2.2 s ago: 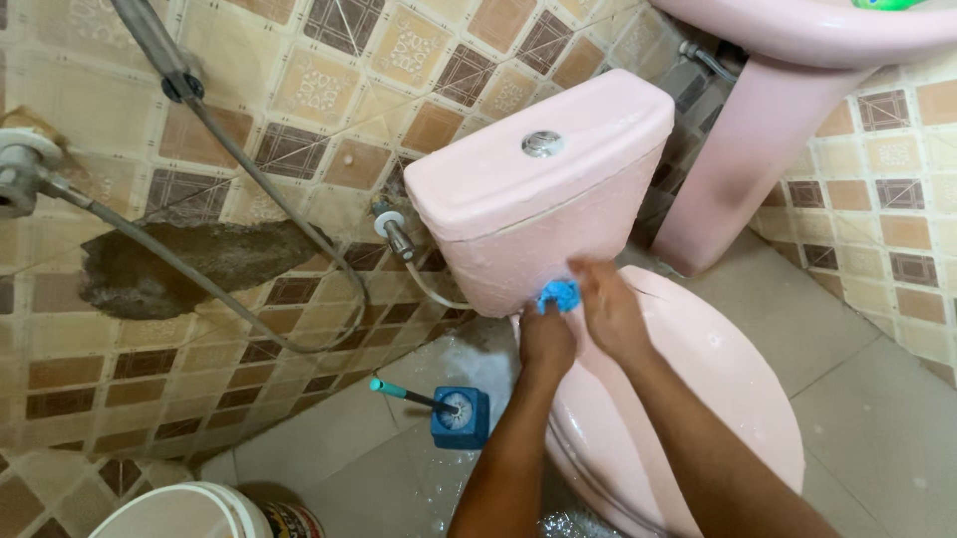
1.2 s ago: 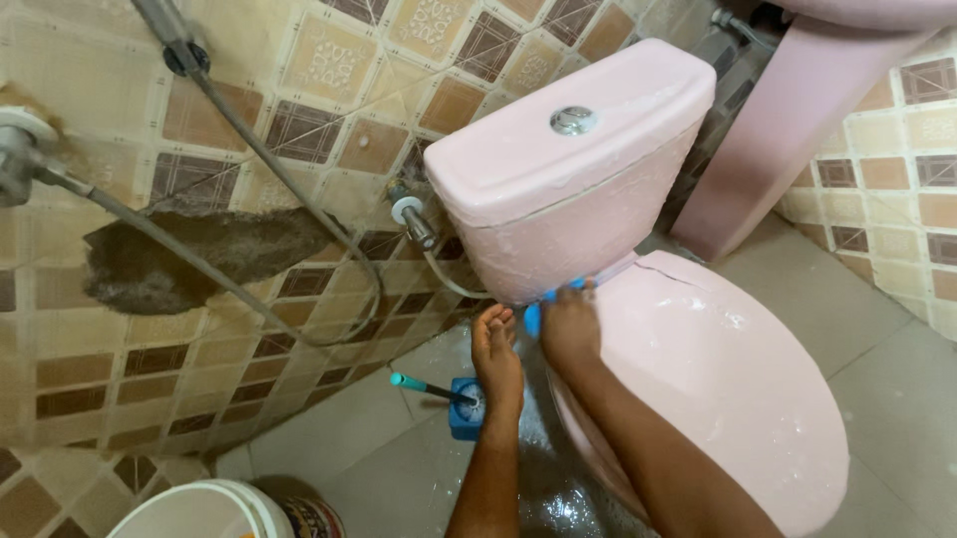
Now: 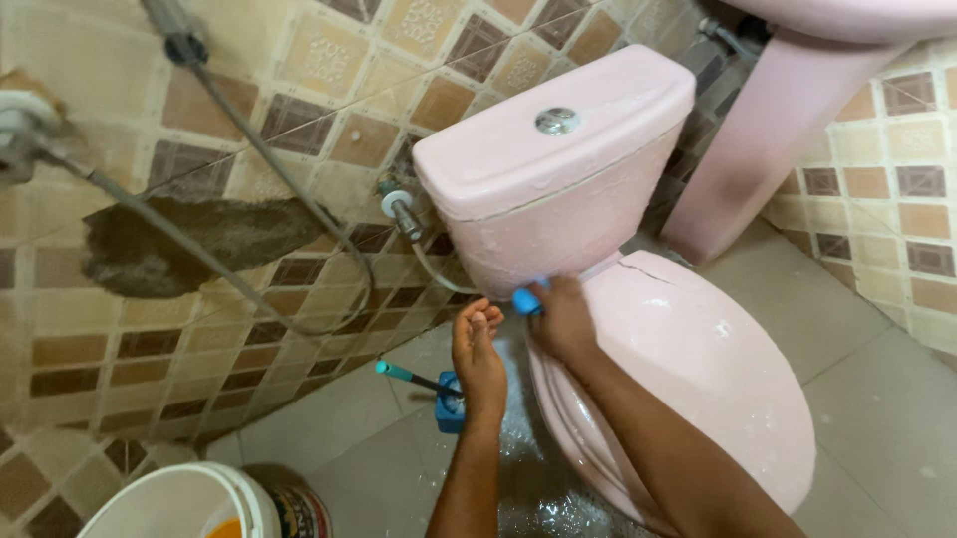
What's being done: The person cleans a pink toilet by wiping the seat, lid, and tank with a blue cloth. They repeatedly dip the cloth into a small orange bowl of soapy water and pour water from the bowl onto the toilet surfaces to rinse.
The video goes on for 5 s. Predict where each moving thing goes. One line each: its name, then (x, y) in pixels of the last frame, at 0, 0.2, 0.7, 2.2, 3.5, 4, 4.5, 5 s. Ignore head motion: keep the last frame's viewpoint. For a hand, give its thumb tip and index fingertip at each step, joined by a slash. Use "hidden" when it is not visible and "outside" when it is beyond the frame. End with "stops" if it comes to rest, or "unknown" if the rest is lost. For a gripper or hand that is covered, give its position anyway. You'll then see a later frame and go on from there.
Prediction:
blue cloth: (528, 299) (594, 265) (551, 289) (727, 432) (661, 273) (698, 287) (814, 383) (820, 395)
left hand: (475, 315)/(488, 302) (518, 308)/(533, 304) (516, 318)/(522, 302) (641, 365)/(629, 330) (644, 363)/(641, 331) (647, 362)/(641, 331) (649, 367)/(645, 335) (669, 385)/(653, 347)
right hand: (537, 313)/(531, 290) (592, 274)/(602, 257) (545, 308)/(561, 287) (710, 454)/(733, 411) (653, 289)/(661, 254) (692, 309)/(687, 274) (790, 396)/(809, 355) (794, 401)/(812, 366)

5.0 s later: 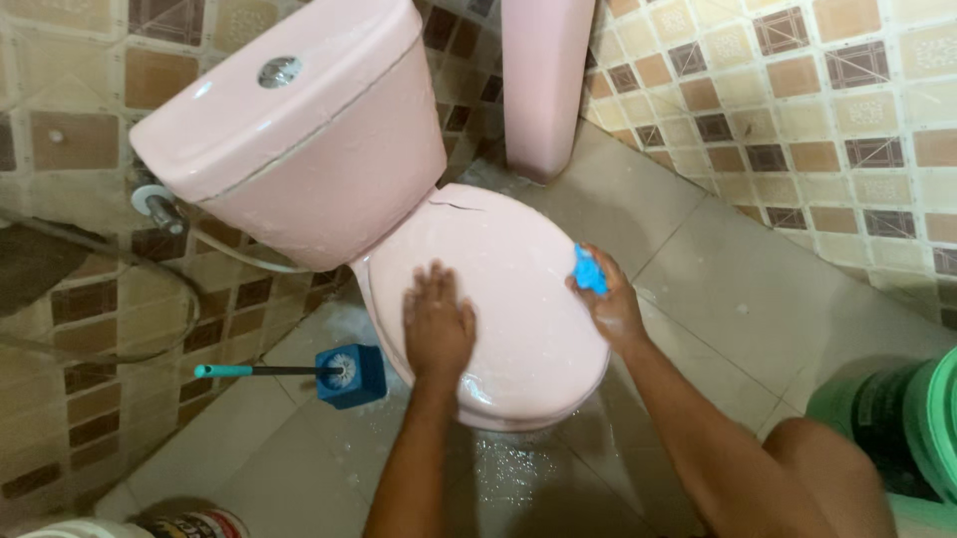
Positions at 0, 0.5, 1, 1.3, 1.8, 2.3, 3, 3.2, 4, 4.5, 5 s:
blue cloth: (589, 272) (500, 387) (377, 373) (396, 399) (333, 338) (314, 293) (324, 305) (362, 369) (427, 433) (363, 279) (422, 314)
left hand: (466, 301)/(448, 271) (431, 298)/(429, 279) (294, 344)/(318, 316) (278, 356)/(303, 323) (264, 383)/(287, 350) (259, 383)/(280, 351) (267, 379)/(287, 346) (265, 376)/(286, 344) (281, 350)/(311, 320) (307, 333)/(336, 308) (374, 304)/(394, 284)
right hand: (568, 284)/(582, 249) (487, 406)/(484, 363) (387, 409)/(356, 370) (409, 438)/(380, 402) (341, 345)/(342, 313) (319, 312)/(305, 295) (334, 328)/(325, 300) (380, 394)/(356, 366) (444, 462)/(416, 423) (370, 288)/(368, 255) (419, 365)/(409, 315)

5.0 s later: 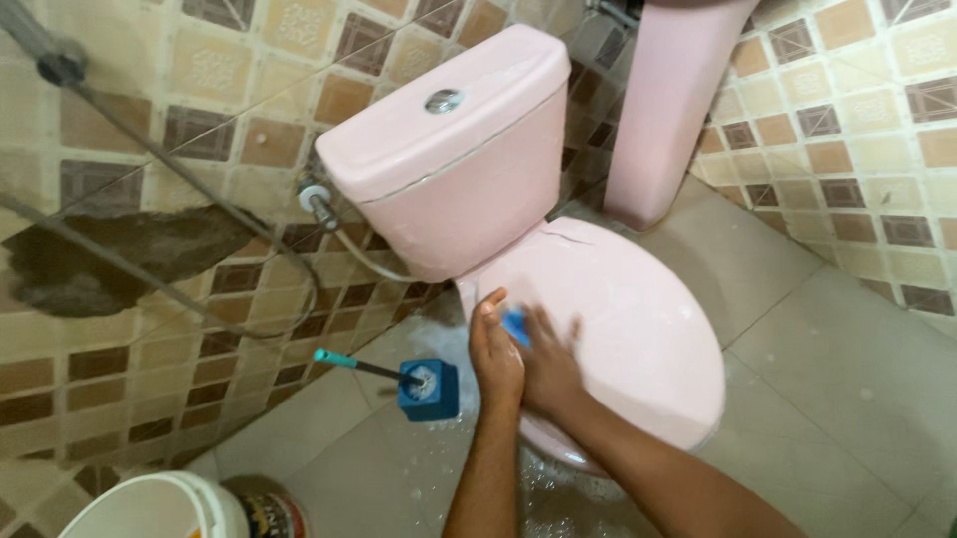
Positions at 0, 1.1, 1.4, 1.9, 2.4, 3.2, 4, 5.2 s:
blue cloth: (516, 326) (630, 258) (710, 345) (683, 294) (678, 290) (579, 286) (496, 248) (468, 268)
left hand: (486, 307)/(502, 292) (538, 292)/(544, 279) (603, 288)/(605, 277) (649, 308)/(642, 295) (583, 286)/(544, 252) (551, 295)/(520, 256) (507, 309)/(473, 290) (502, 315)/(465, 300)
right hand: (507, 375)/(503, 325) (623, 277)/(633, 246) (718, 359)/(720, 348) (678, 297)/(690, 275) (669, 299)/(679, 282) (585, 313)/(581, 276) (505, 258)/(502, 239) (460, 272)/(471, 269)

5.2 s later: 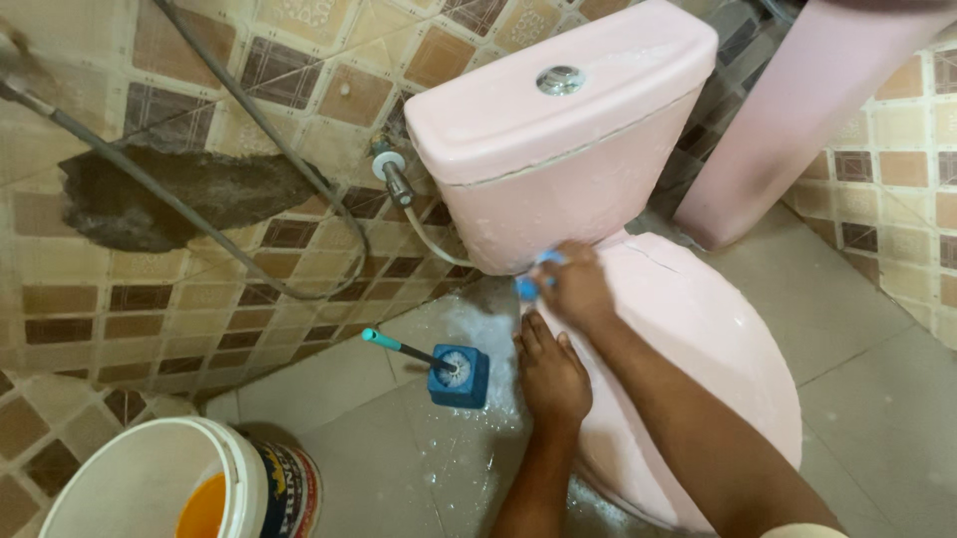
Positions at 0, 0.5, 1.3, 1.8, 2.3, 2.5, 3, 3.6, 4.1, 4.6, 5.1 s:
blue cloth: (537, 276) (519, 294) (519, 341) (679, 501) (750, 490) (802, 387) (787, 442) (746, 474) (771, 464) (800, 439) outside
left hand: (570, 338)/(531, 313) (550, 354)/(527, 325) (492, 373)/(511, 354) (550, 372)/(565, 355) (668, 367)/(679, 353) (709, 368)/(719, 357) (763, 378)/(775, 371) (781, 379)/(795, 371) (790, 381)/(802, 374) (709, 395)/(727, 381) (590, 413)/(611, 393)
right hand: (528, 280)/(539, 277) (517, 289)/(523, 278) (525, 380)/(517, 357) (669, 526)/(677, 493) (762, 512)/(774, 456) (810, 390)/(841, 356) (797, 442)/(822, 418) (764, 469)/(781, 472) (795, 458)/(769, 447) (815, 434)/(797, 430) (700, 524)/(745, 504)

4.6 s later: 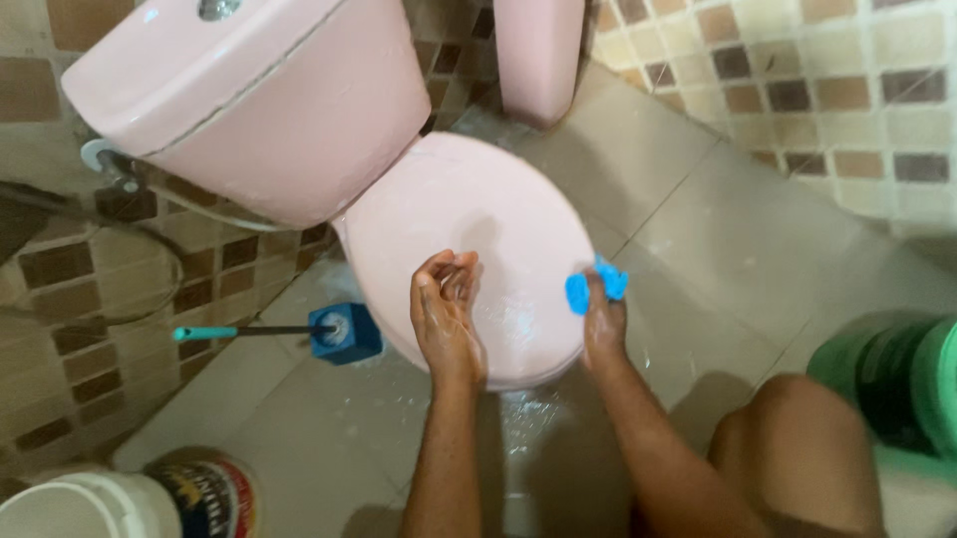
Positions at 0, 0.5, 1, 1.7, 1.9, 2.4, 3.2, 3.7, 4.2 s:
blue cloth: (595, 285) (517, 395) (341, 328) (432, 286) (462, 273) (458, 283) stops
green bucket: (894, 386) (894, 386) (894, 386) (894, 386) (894, 386) outside outside (233, 305) outside
left hand: (419, 277)/(448, 258) (318, 335)/(353, 309) (206, 371)/(246, 338) (323, 301)/(358, 278) (405, 281)/(434, 259) (693, 278)/(730, 274) (716, 129)/(772, 119) unknown
right hand: (590, 276)/(584, 279) (476, 394)/(504, 362) (337, 384)/(308, 327) (405, 308)/(424, 251) (442, 304)/(458, 246) (951, 416)/(909, 453) outside (397, 473)/(454, 346) outside/(91, 525)

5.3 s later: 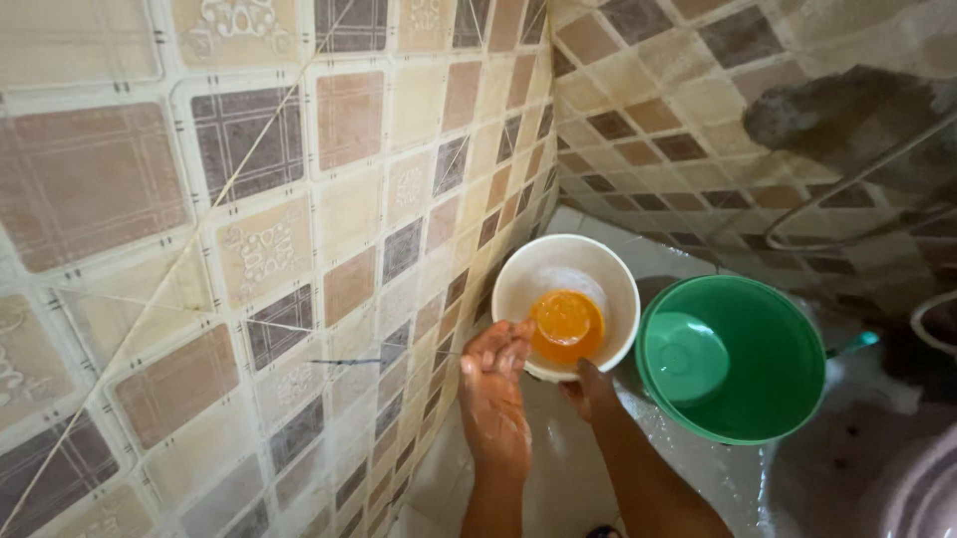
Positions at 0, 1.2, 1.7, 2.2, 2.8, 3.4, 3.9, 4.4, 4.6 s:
white paint bucket: (565, 306) (579, 466) stops
small orange bowl: (565, 326) (571, 457) (582, 435) (590, 493) outside outside outside outside outside
left hand: (463, 362)/(502, 326) (523, 516)/(542, 475) (534, 442)/(544, 408) (540, 423)/(536, 397) outside/(720, 465) outside/(771, 491) outside/(824, 499) outside/(837, 502) outside/(814, 509)
right hand: (576, 352)/(573, 353) (586, 445)/(600, 419) (550, 438)/(550, 418) (619, 453)/(619, 445) outside/(874, 526) outside outside outside outside

